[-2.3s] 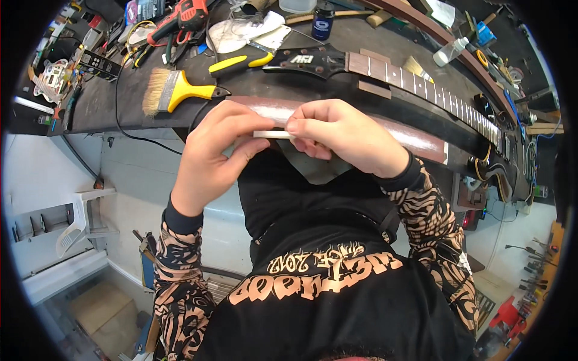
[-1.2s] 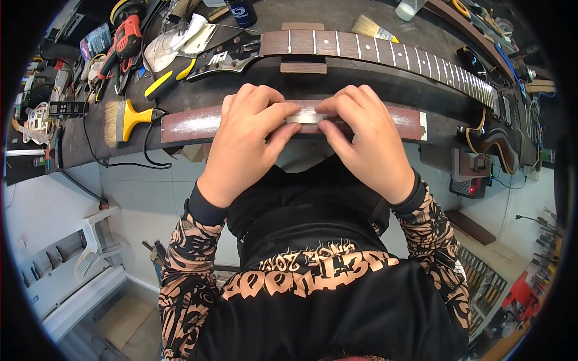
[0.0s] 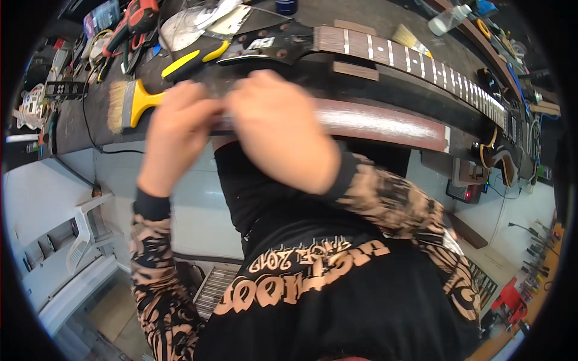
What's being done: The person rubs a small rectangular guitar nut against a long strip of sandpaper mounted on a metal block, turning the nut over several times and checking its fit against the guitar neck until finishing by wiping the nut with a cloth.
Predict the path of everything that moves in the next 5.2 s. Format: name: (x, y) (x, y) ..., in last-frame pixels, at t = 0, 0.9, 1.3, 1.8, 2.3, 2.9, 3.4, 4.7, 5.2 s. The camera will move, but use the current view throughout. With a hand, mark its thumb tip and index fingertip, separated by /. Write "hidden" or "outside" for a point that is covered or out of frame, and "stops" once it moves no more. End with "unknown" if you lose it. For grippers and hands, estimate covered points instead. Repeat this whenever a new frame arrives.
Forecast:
small white rectangular guitar nut: hidden hidden hidden (235, 114) (387, 129) hidden hidden (377, 113) (297, 106)
left hand: (220, 117)/(224, 109) (202, 120)/(206, 110) (433, 138)/(431, 135) (229, 118)/(234, 108) (382, 132)/(390, 128) (415, 146)/(423, 144) (230, 117)/(235, 108) (374, 115)/(380, 111) (277, 111)/(283, 104)
right hand: (253, 118)/(250, 111) (223, 118)/(224, 116) (440, 136)/(444, 131) (256, 116)/(260, 114) (398, 139)/(405, 139) (438, 149)/(444, 145) (261, 115)/(262, 110) (392, 123)/(394, 119) (316, 115)/(314, 111)

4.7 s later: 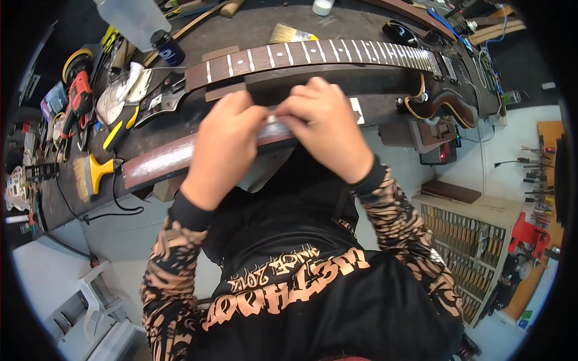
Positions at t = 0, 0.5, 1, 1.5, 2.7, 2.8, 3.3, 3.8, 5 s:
small white rectangular guitar nut: (272, 118) (202, 140) (177, 149) (156, 157) hidden hidden hidden (127, 175) (219, 206)
left hand: (268, 121)/(272, 115) (189, 150)/(191, 143) (321, 116)/(322, 112) (155, 159)/(153, 155) (282, 129)/(284, 126) (205, 150)/(205, 146) (318, 116)/(323, 112) (123, 176)/(121, 173) (224, 200)/(223, 190)
right hand: (293, 120)/(292, 115) (219, 142)/(216, 139) (340, 113)/(341, 106) (174, 153)/(174, 152) (312, 124)/(315, 120) (234, 141)/(236, 139) (340, 113)/(343, 109) (129, 168)/(129, 162) (224, 222)/(218, 206)

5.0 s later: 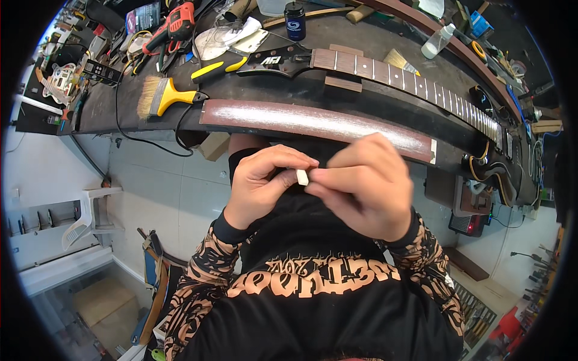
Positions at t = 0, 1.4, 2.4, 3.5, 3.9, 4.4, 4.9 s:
small white rectangular guitar nut: (303, 177) (335, 183) (374, 138) hidden hidden hidden (210, 110)
left hand: (300, 175)/(306, 166) (332, 186)/(333, 178) (365, 143)/(371, 134) (339, 137)/(346, 133) (287, 130)/(297, 122) (402, 151)/(403, 148) (204, 115)/(205, 108)
right hand: (308, 191)/(318, 173) (341, 176)/(334, 168) (384, 147)/(392, 144) (373, 143)/(374, 140) (319, 130)/(319, 126) (417, 152)/(420, 148) (219, 109)/(224, 105)

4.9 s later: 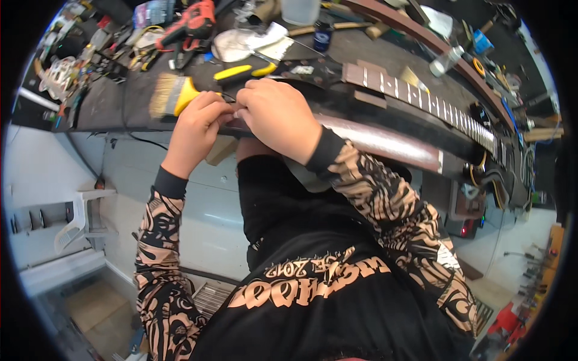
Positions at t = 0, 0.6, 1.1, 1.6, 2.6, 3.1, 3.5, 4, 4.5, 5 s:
small white rectangular guitar nut: (236, 114) (311, 186) (358, 178) (379, 178) (417, 155) (416, 155) (419, 157) (421, 157) (306, 126) (333, 131)
left hand: (227, 118)/(230, 111) (304, 182)/(307, 178) (346, 186)/(354, 170) (369, 187)/(374, 171) (404, 158)/(412, 151) (404, 157)/(411, 151) (409, 159)/(413, 154) (405, 158)/(413, 153) (283, 126)/(296, 119) (319, 134)/(320, 126)
right hand: (246, 113)/(251, 110) (307, 193)/(311, 179) (361, 188)/(370, 174) (378, 188)/(391, 172) (420, 163)/(425, 157) (421, 163)/(427, 157) (424, 166)/(429, 158) (425, 164)/(431, 159) (318, 135)/(323, 127) (346, 141)/(350, 132)

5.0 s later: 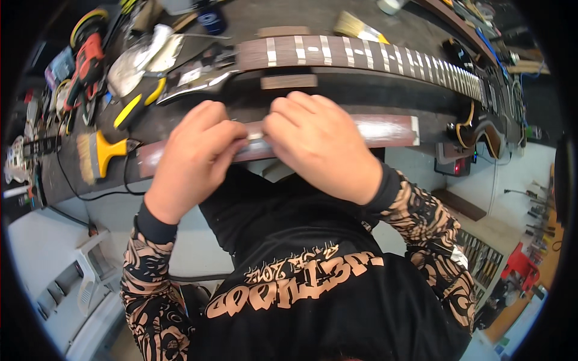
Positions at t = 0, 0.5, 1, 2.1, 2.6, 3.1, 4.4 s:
small white rectangular guitar nut: (255, 136) (373, 126) (167, 153) (185, 147) (345, 127) (234, 136) (282, 222)
left hand: (239, 144)/(235, 137) (353, 131)/(360, 123) (154, 160)/(158, 149) (177, 153)/(178, 145) (320, 132)/(324, 128) (211, 142)/(218, 135) (278, 215)/(281, 217)
right hand: (277, 140)/(276, 131) (382, 131)/(389, 125) (185, 159)/(185, 151) (213, 150)/(208, 142) (360, 135)/(365, 130) (257, 138)/(257, 132) (303, 263)/(311, 258)

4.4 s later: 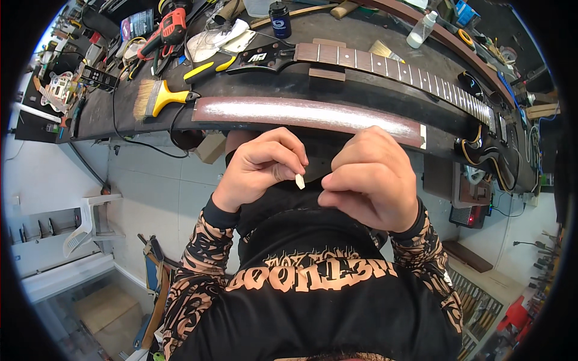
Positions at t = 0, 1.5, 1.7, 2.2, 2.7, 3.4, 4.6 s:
small white rectangular guitar nut: (300, 180) (401, 131) (359, 121) (240, 109) (401, 129) hidden (210, 110)
left hand: (298, 175)/(301, 173) (383, 136)/(391, 127) (341, 130)/(350, 118) (228, 116)/(233, 106) (381, 130)/(392, 124) (218, 116)/(226, 105) (197, 120)/(197, 111)
right hand: (311, 203)/(321, 179) (404, 136)/(411, 131) (366, 128)/(371, 121) (254, 114)/(255, 107) (403, 135)/(410, 127) (243, 114)/(245, 108) (221, 119)/(221, 102)

